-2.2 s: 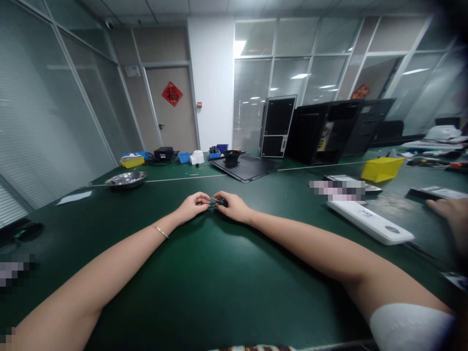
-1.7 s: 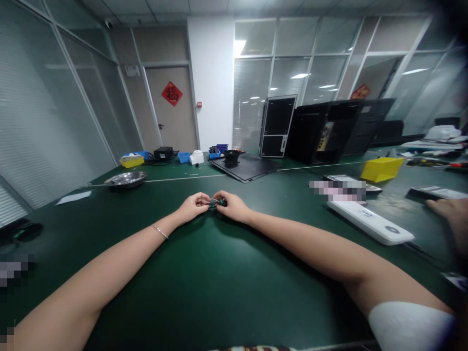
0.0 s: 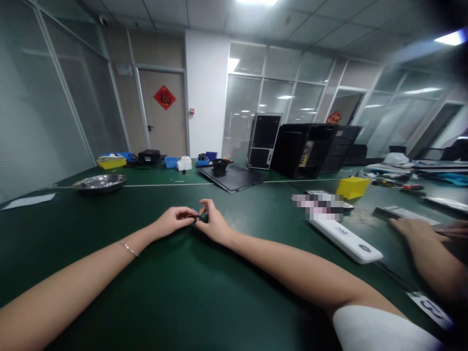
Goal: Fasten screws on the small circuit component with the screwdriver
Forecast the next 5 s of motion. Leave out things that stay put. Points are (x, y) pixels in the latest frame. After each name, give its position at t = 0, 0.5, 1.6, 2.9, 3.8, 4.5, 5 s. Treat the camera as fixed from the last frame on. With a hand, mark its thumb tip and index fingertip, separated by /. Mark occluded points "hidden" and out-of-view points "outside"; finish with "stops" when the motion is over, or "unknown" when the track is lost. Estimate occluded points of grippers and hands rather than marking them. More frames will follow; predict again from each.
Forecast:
left hand: (195, 222)/(198, 218) (194, 222)/(198, 219) (190, 217)/(193, 213) (192, 217)/(193, 214) (191, 219)/(192, 215) (190, 223)/(194, 216) (190, 216)/(190, 208)
right hand: (197, 223)/(199, 205) (196, 222)/(197, 208) (200, 219)/(198, 219) stops

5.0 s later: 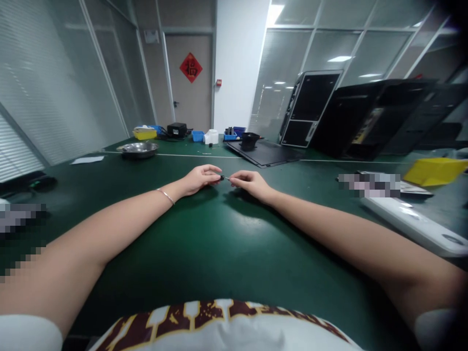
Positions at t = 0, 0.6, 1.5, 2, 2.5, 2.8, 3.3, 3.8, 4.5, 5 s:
small black component housing: (221, 177) (213, 175) (221, 177) (221, 177) (221, 178) (221, 178) (222, 179) (219, 178) (220, 190) (216, 187)
left hand: (223, 178)/(221, 172) (220, 174)/(213, 170) (222, 180)/(224, 176) (222, 180)/(225, 175) (223, 178)/(225, 175) (223, 177)/(225, 174) (223, 179)/(226, 176) (221, 172)/(220, 175) (226, 183)/(226, 187) (222, 199)/(221, 187)
right hand: (229, 180)/(229, 182) (230, 180)/(229, 182) (232, 179)/(230, 180) (233, 179)/(230, 180) (233, 179)/(230, 180) (232, 180)/(230, 180) (231, 180)/(229, 181) (233, 178)/(231, 180) (233, 178)/(231, 180) (226, 196)/(225, 188)

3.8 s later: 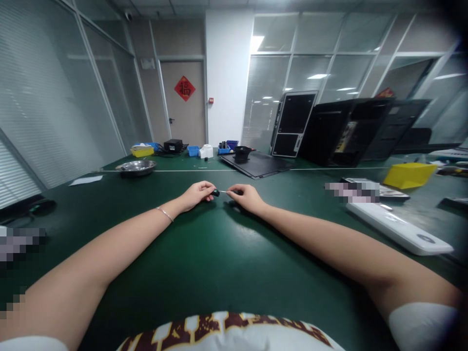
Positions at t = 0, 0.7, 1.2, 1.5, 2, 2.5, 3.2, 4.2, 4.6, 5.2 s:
small screwdriver with green and black handle: (232, 192) (233, 192) (231, 202) (232, 199) (233, 191) (233, 190) (232, 194) stops
small black component housing: (215, 193) (217, 205) (213, 202) (216, 193) (221, 194) (222, 193) (222, 195) (215, 193) (216, 195) (218, 196)
left hand: (217, 188)/(216, 190) (222, 198)/(222, 202) (219, 214)/(218, 202) (220, 202)/(220, 190) (227, 204)/(225, 190) (226, 204)/(224, 190) (227, 196)/(226, 190) (217, 194)/(220, 190) stops
right hand: (228, 193)/(226, 194) (228, 193)/(227, 194) (223, 210)/(221, 202) (222, 207)/(223, 202) (223, 198)/(225, 192) (224, 196)/(226, 191) (221, 201)/(223, 193) (225, 194)/(225, 196) stops

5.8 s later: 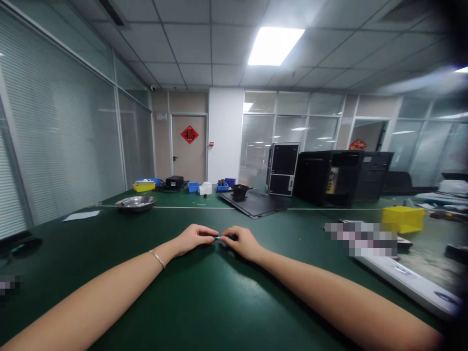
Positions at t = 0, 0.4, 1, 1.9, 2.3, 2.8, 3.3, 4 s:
small black component housing: (216, 238) (215, 240) (214, 239) (208, 227) (214, 231) (217, 235) (215, 235) (214, 245)
left hand: (215, 241)/(219, 234) (214, 243)/(219, 236) (214, 242)/(219, 237) (216, 234)/(214, 225) (218, 237)/(219, 230) (218, 239)/(220, 230) (216, 236)/(219, 231) (219, 238)/(222, 242)

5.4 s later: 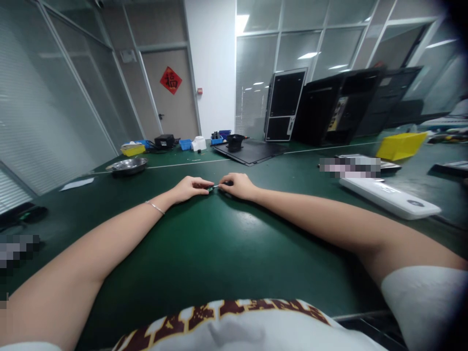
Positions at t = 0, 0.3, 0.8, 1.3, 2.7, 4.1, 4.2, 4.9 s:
tiny green circuit board: hidden hidden hidden hidden (206, 214) (217, 190) stops
left hand: (210, 194)/(214, 184) (210, 194)/(214, 185) (209, 196)/(214, 186) (207, 197)/(214, 188) (211, 197)/(211, 194) (211, 194)/(215, 188) stops
right hand: (220, 185)/(218, 187) (219, 186)/(218, 188) (219, 187)/(217, 189) (219, 189)/(217, 190) (211, 190)/(210, 187) (217, 187)/(215, 188) stops

